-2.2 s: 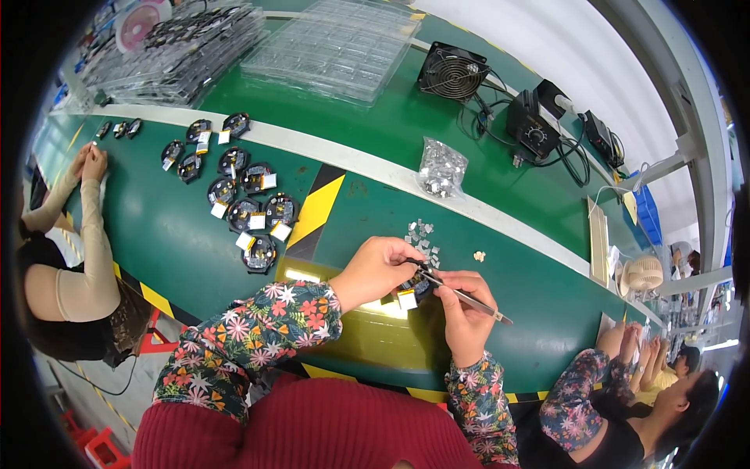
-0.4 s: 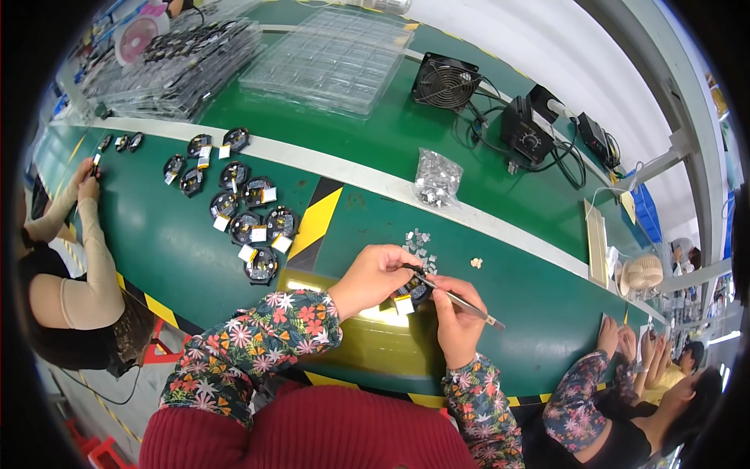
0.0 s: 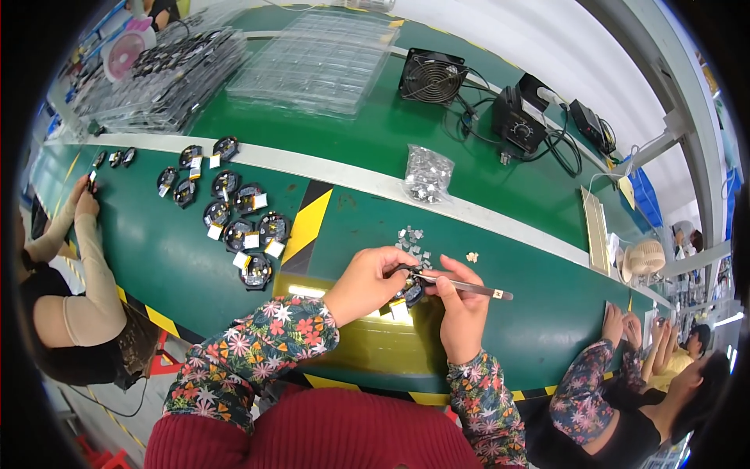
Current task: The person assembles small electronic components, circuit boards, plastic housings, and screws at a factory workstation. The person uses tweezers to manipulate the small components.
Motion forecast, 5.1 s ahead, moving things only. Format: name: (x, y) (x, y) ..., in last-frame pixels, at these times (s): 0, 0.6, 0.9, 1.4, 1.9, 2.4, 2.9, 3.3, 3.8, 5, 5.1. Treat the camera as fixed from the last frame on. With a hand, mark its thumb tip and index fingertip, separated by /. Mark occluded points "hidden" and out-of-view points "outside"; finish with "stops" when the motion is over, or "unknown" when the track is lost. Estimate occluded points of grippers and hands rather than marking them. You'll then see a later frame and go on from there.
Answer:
metal tweezers: (465, 286) (468, 276) (465, 276) (464, 281) (459, 272) (458, 270) (495, 256) (518, 261) (506, 261) stops
round black housing with circuit board and battery: (405, 287) (407, 284) (404, 278) (403, 277) (404, 275) (403, 278) (398, 281) (389, 261) (440, 293) (447, 279) (446, 277)
left hand: (410, 274)/(420, 268) (414, 278)/(423, 263) (414, 278)/(420, 264) (413, 274)/(418, 262) (413, 272)/(418, 260) (412, 274)/(416, 261) (412, 277)/(420, 263) (399, 262)/(408, 243) (449, 291)/(460, 284) (451, 270)/(461, 258) (452, 268)/(458, 260)
right hand: (444, 279)/(447, 259) (453, 268)/(449, 253) (449, 268)/(449, 255) (445, 271)/(448, 259) (449, 265)/(447, 254) (449, 263)/(445, 252) (507, 251)/(484, 251) (513, 254)/(503, 246) (504, 254)/(492, 254) (497, 251)/(490, 256) (496, 251)/(490, 255)

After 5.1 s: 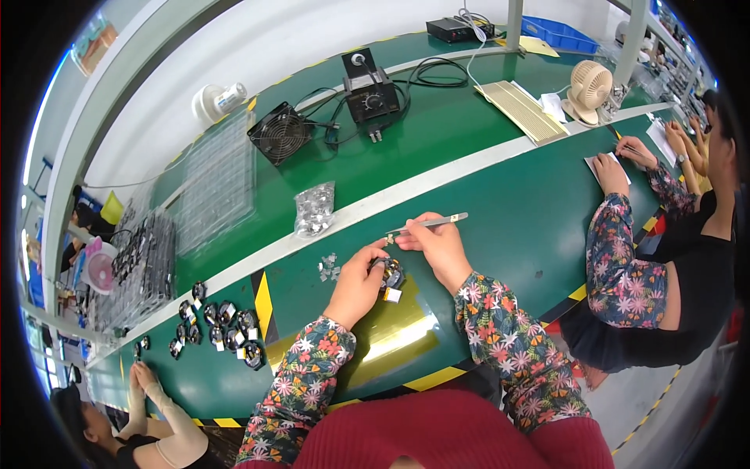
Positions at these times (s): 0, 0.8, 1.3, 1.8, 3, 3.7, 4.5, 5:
metal tweezers: (429, 223) (422, 233) (409, 250) (405, 272) (402, 279) (414, 261) (431, 232) (417, 241)
right hand: (414, 221)/(416, 228) (407, 226)/(396, 223) (400, 248)/(396, 239) (398, 261)/(396, 253) (395, 267)/(390, 262) (398, 263)/(398, 256) (408, 230)/(406, 228) (405, 234)/(404, 230)

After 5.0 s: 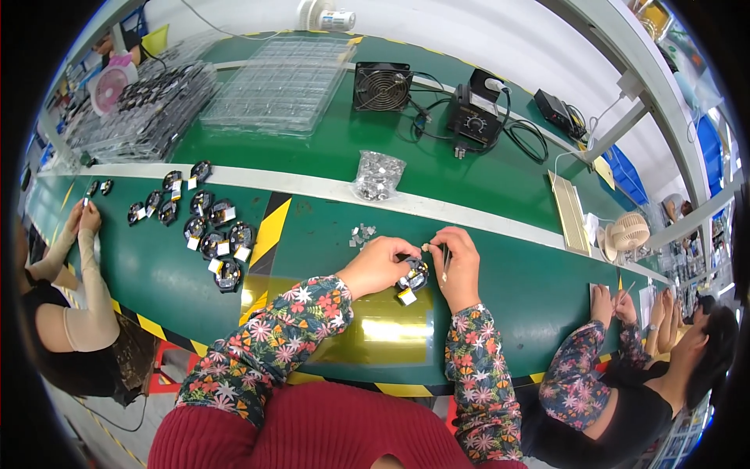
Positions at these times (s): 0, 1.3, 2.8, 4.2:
round black housing with circuit board and battery: (412, 274) (409, 272) (359, 264) (355, 260)
left hand: (413, 267)/(423, 259) (414, 266)/(422, 259) (356, 260)/(366, 247) (357, 261)/(363, 239)

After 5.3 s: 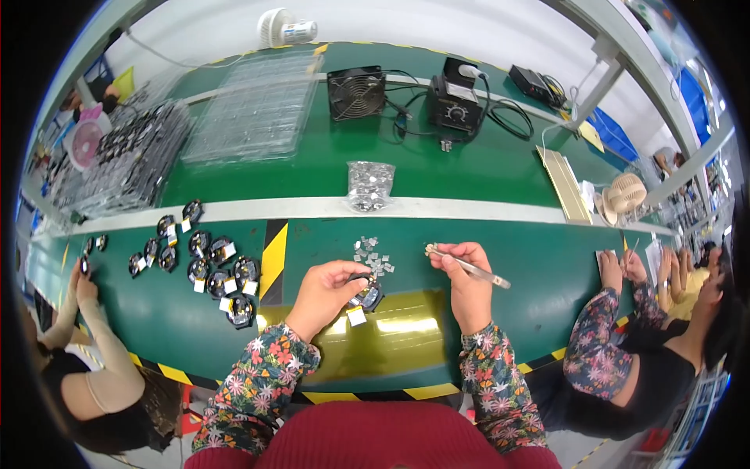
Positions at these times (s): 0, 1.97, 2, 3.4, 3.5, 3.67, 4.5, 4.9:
metal tweezers: (470, 267) hidden hidden (424, 271) (424, 273) (417, 277) (398, 289) (402, 285)
round black housing with circuit board and battery: (364, 292) (405, 338) (400, 337) (380, 306) stops
left hand: (370, 284)/(375, 271) (412, 333)/(425, 325) (408, 333)/(420, 326) (384, 298)/(394, 279) (385, 297)/(393, 280) (383, 293)/(389, 283) (383, 296)/(385, 286) (383, 299)/(385, 290)
right hand: (452, 256)/(458, 253) (447, 274)/(446, 276) (433, 267)/(435, 267) (409, 278)/(409, 275) (409, 277)/(409, 275) (406, 281)/(406, 278) (392, 292)/(396, 287) (392, 293)/(402, 289)

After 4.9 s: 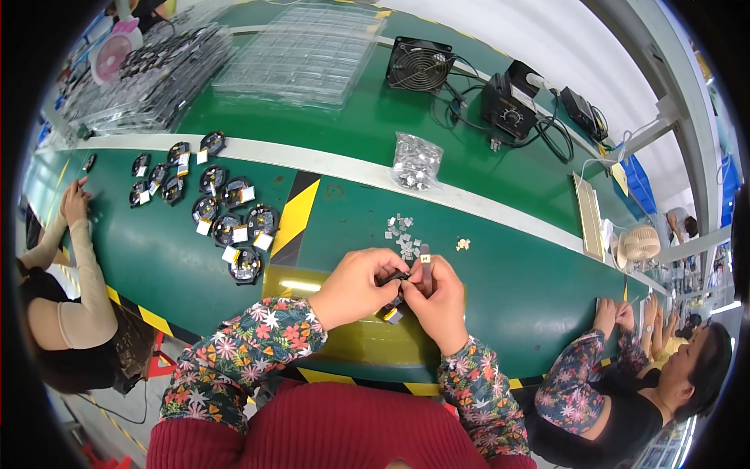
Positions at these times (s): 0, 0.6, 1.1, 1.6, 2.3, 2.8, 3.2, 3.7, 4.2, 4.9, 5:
metal tweezers: (427, 274) (484, 257) (499, 322) (487, 342) (484, 338) (494, 328) (495, 321) (486, 324) (487, 325) (484, 345) (494, 348)
round black housing with circuit board and battery: (394, 291) (395, 288) (406, 305) (424, 321) (427, 324) (429, 324) (426, 318) (427, 320) (429, 319) (427, 317) (425, 309)
left hand: (404, 284)/(408, 274) (404, 281)/(417, 267) (419, 301)/(427, 296) (437, 319)/(445, 311) (439, 322)/(446, 315) (442, 321)/(449, 314) (436, 315)/(447, 308) (431, 315)/(447, 310) (434, 313)/(447, 309) (444, 309)/(448, 308) (440, 300)/(444, 300)
right hand: (414, 280)/(426, 278) (490, 250)/(473, 262) (502, 316)/(503, 315) (484, 336)/(482, 325) (478, 331)/(482, 319) (497, 324)/(500, 308) (500, 321)/(499, 312) (490, 322)/(491, 315) (487, 323)/(487, 317) (476, 337)/(485, 333) (490, 341)/(497, 339)

